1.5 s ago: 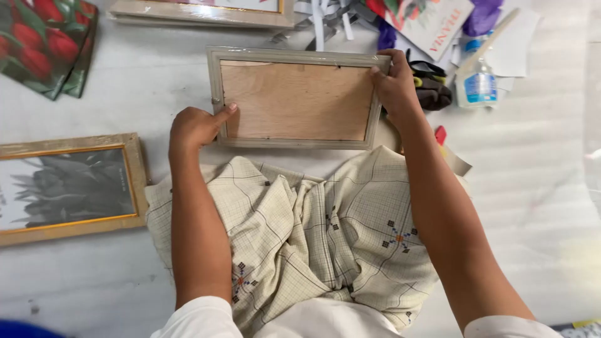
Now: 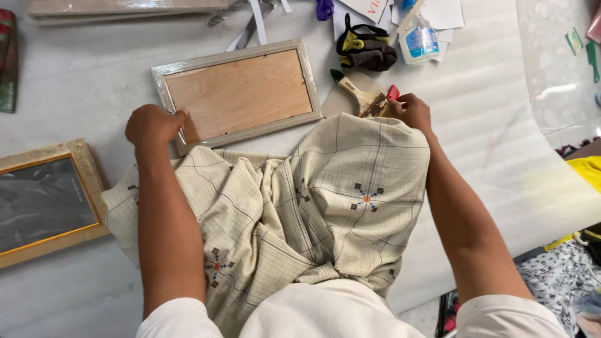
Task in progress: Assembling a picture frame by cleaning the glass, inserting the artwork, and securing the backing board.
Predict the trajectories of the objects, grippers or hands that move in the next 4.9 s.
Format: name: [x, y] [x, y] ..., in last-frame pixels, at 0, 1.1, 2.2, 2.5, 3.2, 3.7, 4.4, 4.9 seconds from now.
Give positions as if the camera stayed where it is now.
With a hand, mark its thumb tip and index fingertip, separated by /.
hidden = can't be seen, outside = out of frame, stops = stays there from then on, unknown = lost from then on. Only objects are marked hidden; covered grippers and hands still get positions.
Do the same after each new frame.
grey-beige picture frame: [239, 95] [228, 94] [228, 94] [228, 94] [228, 94] [228, 94] [216, 90] [230, 90]
plywood backing board: [239, 95] [229, 95] [229, 95] [229, 95] [229, 95] [229, 95] [219, 90] [231, 90]
red utility knife: [393, 96] [355, 29] [231, 83] [230, 87] [284, 30] [291, 60] [292, 100] [175, 136]
left hand: [184, 118]/[164, 123] [198, 87]/[189, 83] [259, 100]/[258, 98] [252, 98]/[255, 92] [234, 87]/[221, 73] [231, 93]/[217, 80] [153, 80]/[134, 72] [181, 122]/[146, 107]
right hand: [392, 105]/[398, 101] outside [236, 74]/[240, 64] [241, 87]/[237, 76] [301, 43]/[309, 42] [309, 70]/[301, 58] [316, 111]/[307, 99] [211, 127]/[192, 130]

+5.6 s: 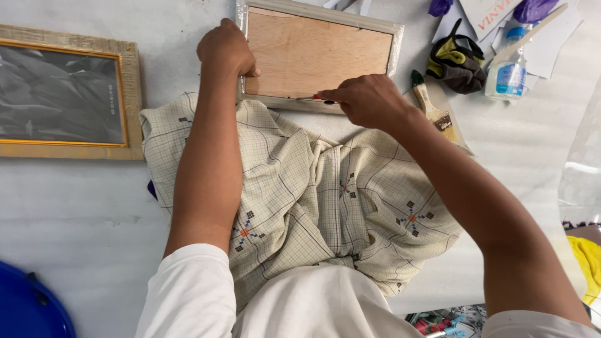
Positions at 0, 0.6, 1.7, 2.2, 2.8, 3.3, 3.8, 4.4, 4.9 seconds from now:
red utility knife: [323, 98] [403, 101] [314, 20] [395, 36] [420, 55] [421, 37] [413, 50] stops
left hand: [259, 71]/[229, 41] [257, 68]/[224, 37] [314, 97]/[288, 47] [315, 95]/[289, 45] [246, 31]/[227, 20] [246, 65]/[219, 57] [241, 60]/[223, 51] [239, 60]/[221, 46] [278, 102]/[276, 78]
right hand: [342, 94]/[321, 92] [425, 98]/[405, 99] [331, 12]/[311, 13] [415, 33]/[397, 32] [425, 55]/[423, 40] [420, 55]/[417, 44] [384, 77]/[392, 77] [388, 75]/[393, 77] [363, 101]/[365, 95]

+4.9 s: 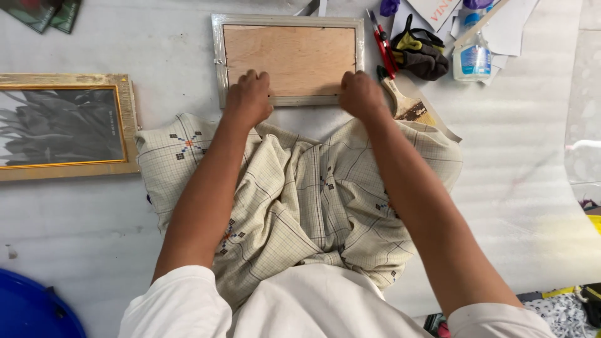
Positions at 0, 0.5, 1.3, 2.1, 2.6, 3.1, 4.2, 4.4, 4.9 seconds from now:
grey-beige picture frame: [289, 61] [289, 61] [289, 61] [289, 52] [280, 53] stops
red utility knife: [383, 47] [383, 47] [383, 47] [383, 47] [383, 47] [383, 47] [383, 24] [379, 37] [386, 49]
left hand: [265, 106]/[261, 85] [270, 104]/[268, 88] [277, 94]/[259, 75] [221, 53]/[207, 49] [229, 51]/[224, 67] [234, 53]/[226, 71] [243, 65]/[203, 47] stops
right hand: [344, 96]/[346, 90] [340, 103]/[338, 89] [335, 85]/[340, 72] [328, 20]/[328, 12] [355, 19]/[355, 10] [380, 39]/[384, 38] [379, 17]/[377, 39] [397, 11]/[378, 35] [398, 22]/[379, 40]

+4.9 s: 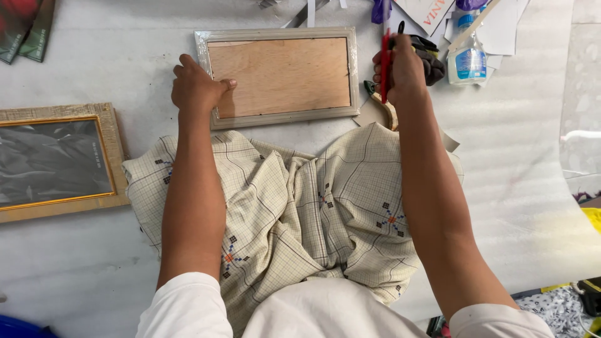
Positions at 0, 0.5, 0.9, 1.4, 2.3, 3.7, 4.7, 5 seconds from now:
plywood backing board: [279, 77] [279, 77] [279, 77] [279, 77] [279, 77] [279, 77] [279, 59] [326, 9]
red utility knife: [385, 64] [379, 70] [366, 84] [365, 93] [366, 92] [366, 105] [356, 79] [356, 79]
left hand: [234, 81]/[192, 66] [233, 81]/[190, 66] [232, 80]/[189, 64] [234, 81]/[190, 64] [234, 78]/[190, 61] [301, 104]/[297, 66] [293, 81]/[276, 57] [194, 38]/[172, 22]
right hand: [397, 36]/[378, 54] [389, 58]/[373, 57] [363, 91]/[363, 89] [359, 88]/[357, 92] [357, 94]/[364, 93] [358, 91]/[358, 94] [349, 63]/[343, 55] [402, 16]/outside

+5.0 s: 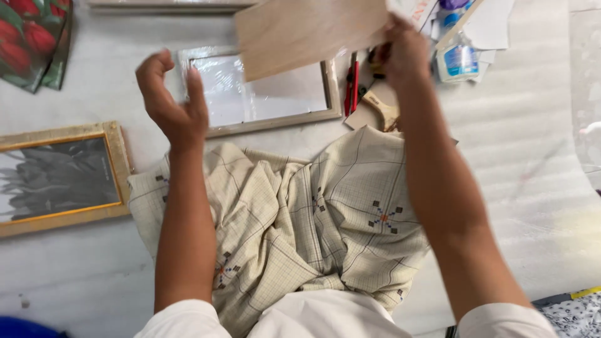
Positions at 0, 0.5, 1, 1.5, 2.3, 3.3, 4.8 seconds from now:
plywood backing board: [313, 30] outside [367, 14] stops
red utility knife: [352, 86] [352, 86] [352, 86] [361, 90] [404, 106] stops
clear plastic film: [254, 92] [254, 92] [254, 92] [254, 92] [259, 84] [216, 77] [141, 108]
left hand: [190, 68]/[170, 56] [212, 97]/[180, 91] [212, 89]/[182, 92] [212, 88]/[182, 92] [205, 85]/[199, 84] [208, 80]/[205, 83] [194, 73]/[157, 60]
right hand: [393, 28]/[391, 12] [446, 29]/[452, 12] [357, 64]/[360, 67] [376, 82]/[377, 67] [302, 102]/[340, 93] [303, 94]/[300, 81] [384, 82]/[394, 86]

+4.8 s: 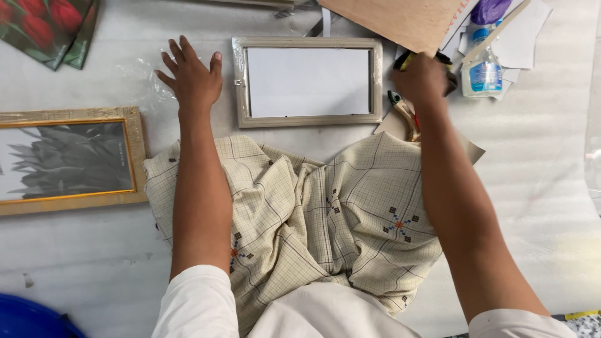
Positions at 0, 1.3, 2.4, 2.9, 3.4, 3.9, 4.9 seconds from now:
white paper insert: [308, 83] [305, 81] [327, 32] [333, 34] [559, 32] [537, 45] [520, 41]
left hand: [216, 54]/[182, 40] [264, 68]/[231, 40] [266, 54]/[266, 56] [264, 56]/[264, 53] [253, 45]/[251, 41] [254, 43]/[247, 40] [252, 62]/[244, 57]
right hand: [401, 77]/[411, 81] [364, 81]/[362, 84] [403, 35]/[401, 34] [406, 36]/[405, 36] [543, 40]/[538, 35] [535, 68]/[526, 63] [403, 107]/[402, 110]

